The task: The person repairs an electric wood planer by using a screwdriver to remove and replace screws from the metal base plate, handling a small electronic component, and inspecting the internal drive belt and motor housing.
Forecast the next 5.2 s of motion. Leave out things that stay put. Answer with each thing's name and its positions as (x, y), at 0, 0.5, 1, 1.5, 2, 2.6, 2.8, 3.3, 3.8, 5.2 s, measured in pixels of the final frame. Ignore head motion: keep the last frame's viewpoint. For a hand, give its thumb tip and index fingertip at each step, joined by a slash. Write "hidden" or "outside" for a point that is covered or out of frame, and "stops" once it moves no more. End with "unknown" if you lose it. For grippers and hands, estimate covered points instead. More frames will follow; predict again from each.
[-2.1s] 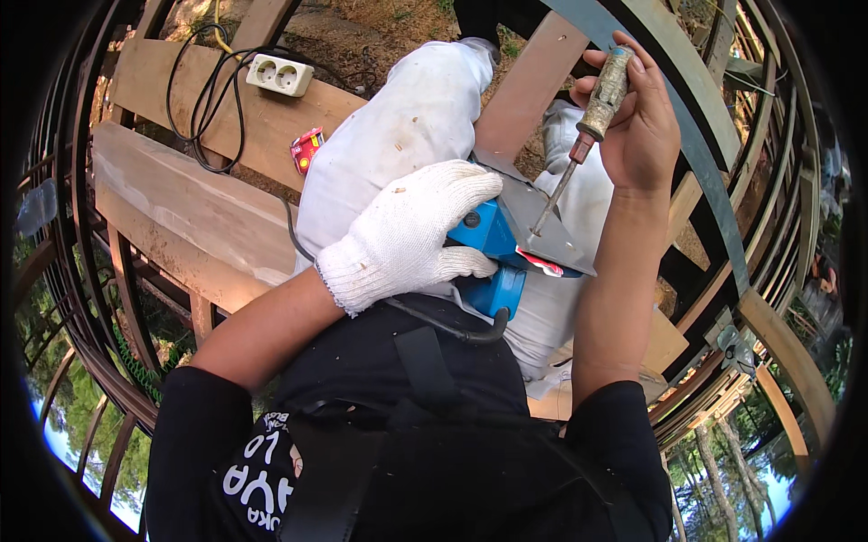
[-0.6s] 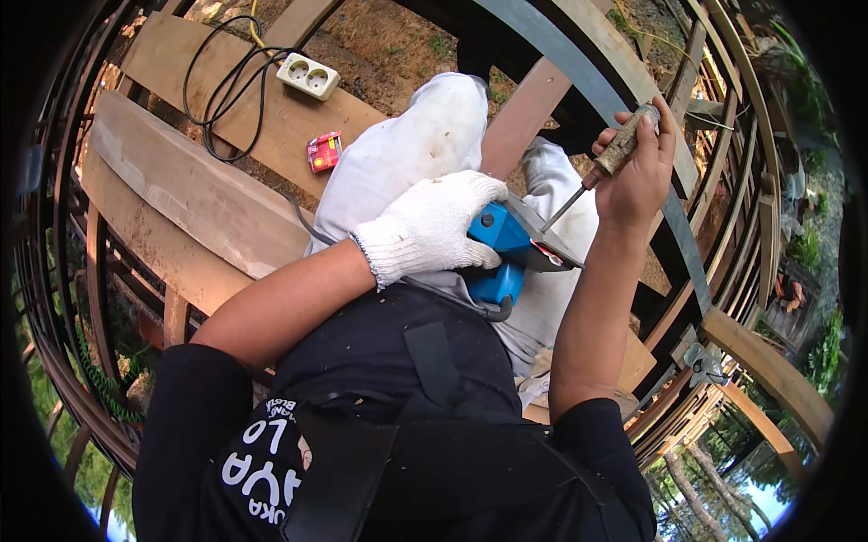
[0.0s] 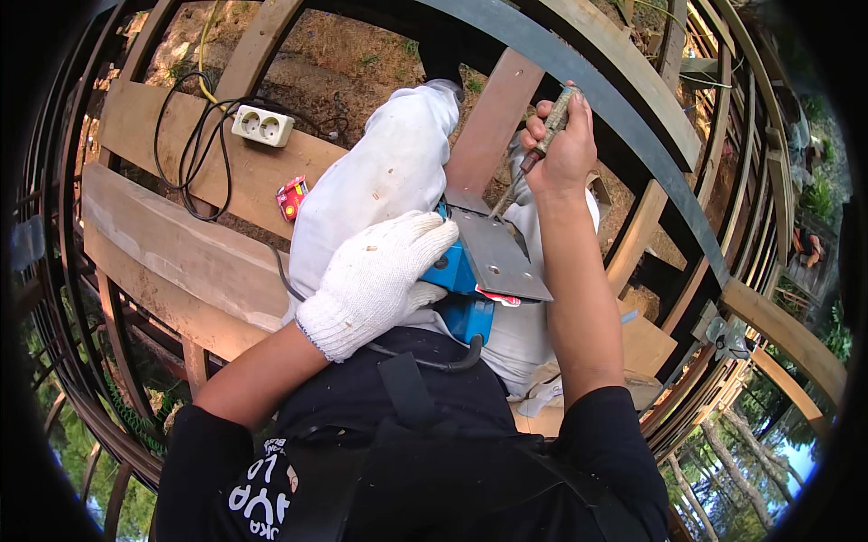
blue electric wood planer: (477, 264) (477, 255) (476, 255) (480, 253) (478, 259) (476, 273) (479, 276) (485, 280) (460, 263) (444, 243)
screwdriver with worn handle: (537, 152) (487, 147) (492, 145) (490, 137) (506, 140) (499, 142) (490, 141) (477, 123) (440, 121) (499, 258)
left hand: (433, 287)/(453, 230) (429, 300)/(452, 235) (433, 302)/(453, 237) (436, 293)/(455, 231) (442, 288)/(445, 221) (435, 287)/(447, 227) (433, 284)/(451, 226) (480, 296)/(496, 242) (426, 286)/(431, 222) (426, 260)/(407, 218)
right hand: (577, 96)/(565, 84) (514, 87)/(493, 73) (524, 88)/(503, 70) (520, 84)/(505, 66) (536, 81)/(516, 63) (531, 81)/(508, 58) (515, 75)/(493, 55) (505, 65)/(490, 52) (469, 56)/(455, 49) (465, 264)/(491, 225)

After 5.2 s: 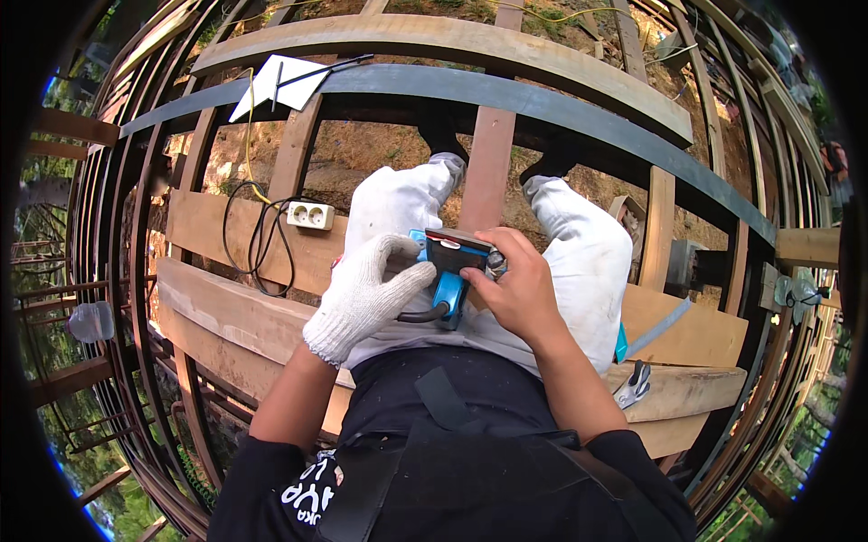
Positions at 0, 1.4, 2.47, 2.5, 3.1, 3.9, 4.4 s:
blue electric wood planer: (448, 260) (470, 267) (381, 257) (378, 257) (376, 275) (363, 265) (374, 257)
screwdriver with worn handle: (495, 262) (514, 293) (582, 355) (582, 354) (566, 335) (459, 297) (466, 289)
left hand: (433, 273)/(418, 250) (449, 333)/(467, 317) (379, 346)/(389, 318) (375, 348)/(385, 320) (359, 351)/(363, 311) (344, 296)/(314, 238) (350, 291)/(322, 232)
right hand: (470, 274)/(480, 237) (492, 293)/(523, 243) (632, 328)/(615, 323) (630, 329)/(613, 325) (596, 349)/(578, 335) (491, 323)/(478, 296) (510, 319)/(482, 289)

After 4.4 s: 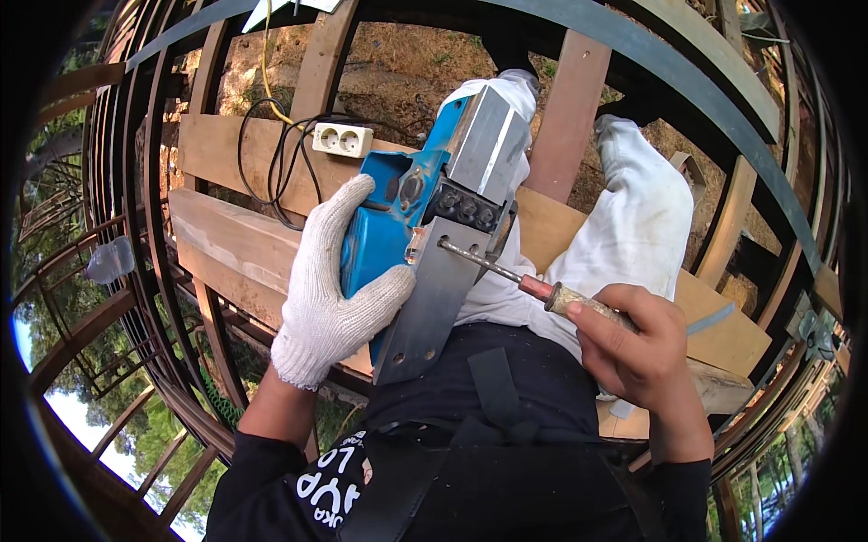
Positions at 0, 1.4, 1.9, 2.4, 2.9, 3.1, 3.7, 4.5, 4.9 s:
blue electric wood planer: (431, 228) (429, 237) (453, 251) (462, 238) (454, 240) (459, 247) (433, 259) (456, 264) (449, 230)
screwdriver with worn handle: (549, 294) (536, 384) (526, 389) (522, 393) (505, 393) (506, 393) (494, 415) (610, 288) (538, 181)
left hand: (397, 276)/(358, 186) (410, 241)/(374, 182) (423, 247)/(388, 185) (409, 189)/(427, 154) (402, 118)/(446, 132) (394, 116)/(431, 157) (320, 179)/(369, 183) (381, 201)/(423, 171) (367, 204)/(380, 172)
right hand: (590, 338)/(573, 309) (575, 413)/(553, 385) (557, 429)/(531, 404) (556, 430)/(527, 408) (540, 428)/(512, 405) (537, 428)/(511, 406) (514, 433)/(518, 425) (569, 319)/(571, 300) (489, 219)/(494, 202)

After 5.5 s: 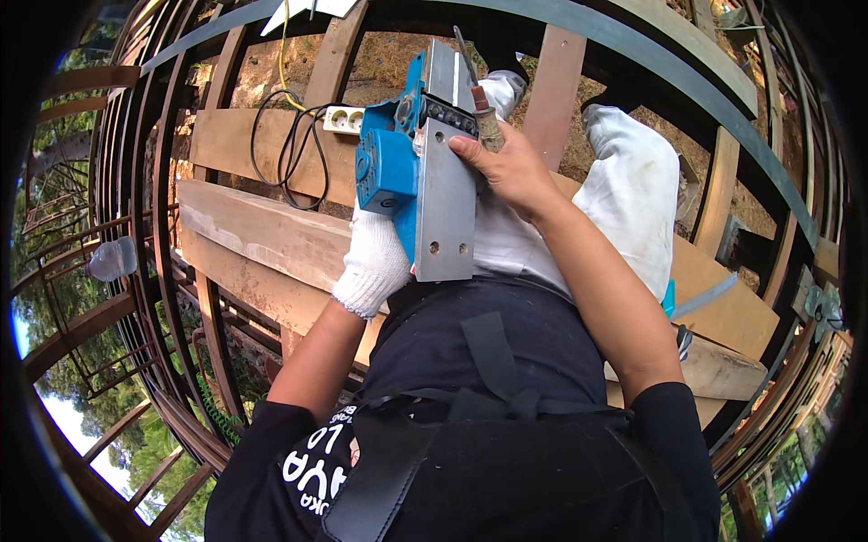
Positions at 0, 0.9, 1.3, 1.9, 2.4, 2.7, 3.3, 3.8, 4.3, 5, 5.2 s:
blue electric wood planer: (423, 163) (436, 164) (432, 167) (432, 167) (436, 167) (438, 168) (428, 164) (413, 174) (416, 179) (416, 182) (409, 173)
screwdriver with worn handle: (483, 108) (525, 291) (521, 292) (523, 294) (520, 290) (518, 291) (502, 289) (549, 207) (542, 178) (529, 162) (523, 157)
left hand: (401, 195)/(418, 179) (396, 186)/(401, 174) (388, 189)/(407, 176) (400, 195)/(414, 179) (395, 189)/(409, 177) (392, 186)/(406, 175) (383, 199)/(406, 190) (361, 196)/(407, 198) (360, 199)/(409, 201) (367, 199)/(421, 210) (360, 202)/(415, 192)
right hand: (453, 144)/(469, 138) (563, 335)/(533, 288) (563, 343)/(528, 292) (570, 341)/(533, 299) (535, 318)/(561, 296) (539, 318)/(547, 295) (541, 331)/(504, 290) (575, 246)/(561, 201) (584, 214)/(560, 182) (570, 194)/(535, 166) (569, 204)/(531, 165)

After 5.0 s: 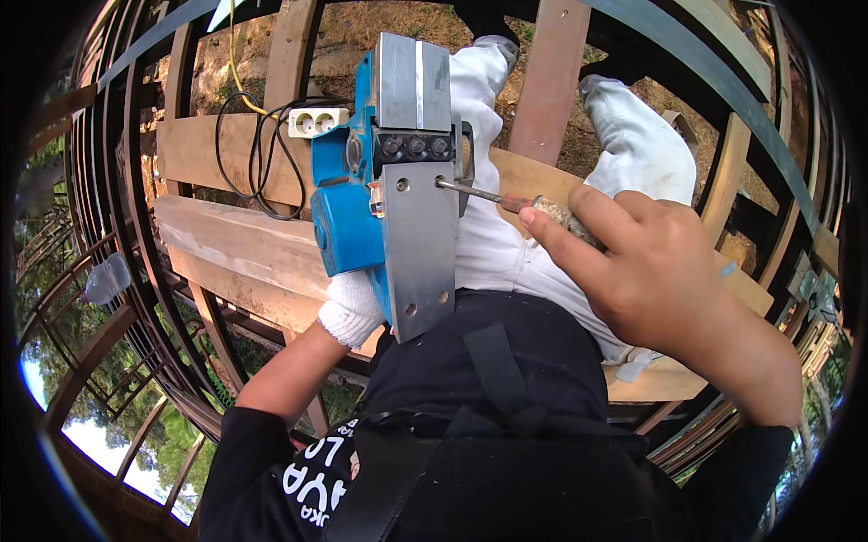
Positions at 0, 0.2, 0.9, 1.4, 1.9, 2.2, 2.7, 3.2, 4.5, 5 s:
blue electric wood planer: (396, 190) (387, 183) (399, 175) (410, 178) (528, 100) (551, 140) (544, 137) stops
screwdriver with worn handle: (529, 209) (519, 205) (537, 329) (563, 212) (637, 183) (630, 199) (616, 195) (624, 191) stops
left hand: (345, 220)/(406, 217) (338, 223)/(396, 204) (346, 213)/(395, 195) (386, 234)/(415, 205) (568, 177)/(562, 163) (585, 197)/(583, 188) (575, 190)/(573, 185) (571, 181)/(571, 166) (579, 185)/(576, 175) (568, 181)/(561, 172)
right hand: (574, 247)/(536, 219) (572, 252)/(531, 219) (579, 352)/(552, 326) (527, 221)/(526, 222) (597, 145)/(565, 131) (596, 166)/(571, 151) (592, 161)/(564, 149) (595, 157)/(563, 145) (591, 158)/(560, 147) (583, 154)/(555, 144)

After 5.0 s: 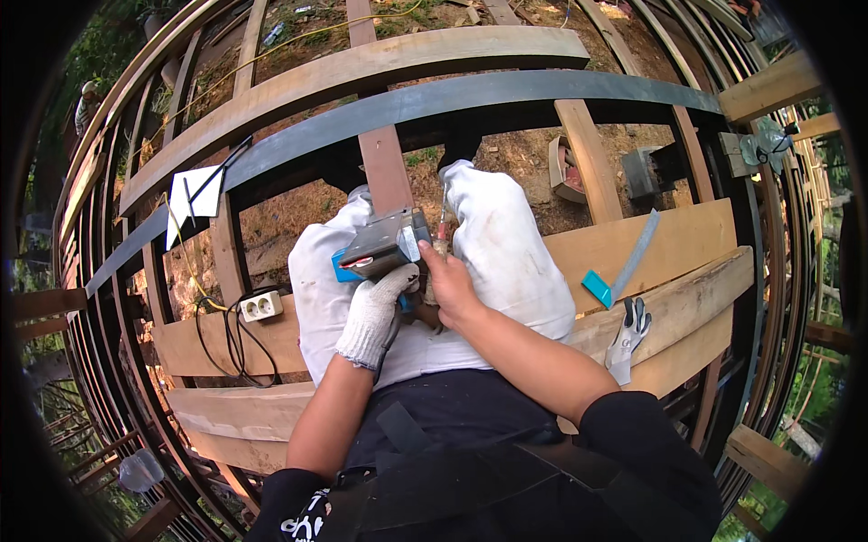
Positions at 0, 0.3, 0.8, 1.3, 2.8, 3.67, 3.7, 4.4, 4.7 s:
blue electric wood planer: (382, 249) (381, 250) (392, 251) (384, 255) (419, 262) (419, 275) (423, 273) (384, 318) (393, 331)
screwdriver with worn handle: (439, 247) (438, 248) (482, 255) (625, 264) (612, 270) stops
left hand: (410, 268)/(409, 265) (405, 269)/(406, 268) (403, 267)/(396, 257) (413, 290)/(410, 290) (441, 359)/(431, 312) (348, 316)/(342, 259) (348, 316)/(346, 262) (330, 293)/(338, 270) (363, 341)/(347, 281)
right hand: (423, 242)/(407, 247) (419, 243)/(404, 249) (461, 261)/(452, 272) (616, 266)/(622, 271) (485, 260)/(424, 250) (466, 235)/(398, 240) (468, 233)/(400, 238) (437, 306)/(399, 232) (402, 385)/(389, 239)

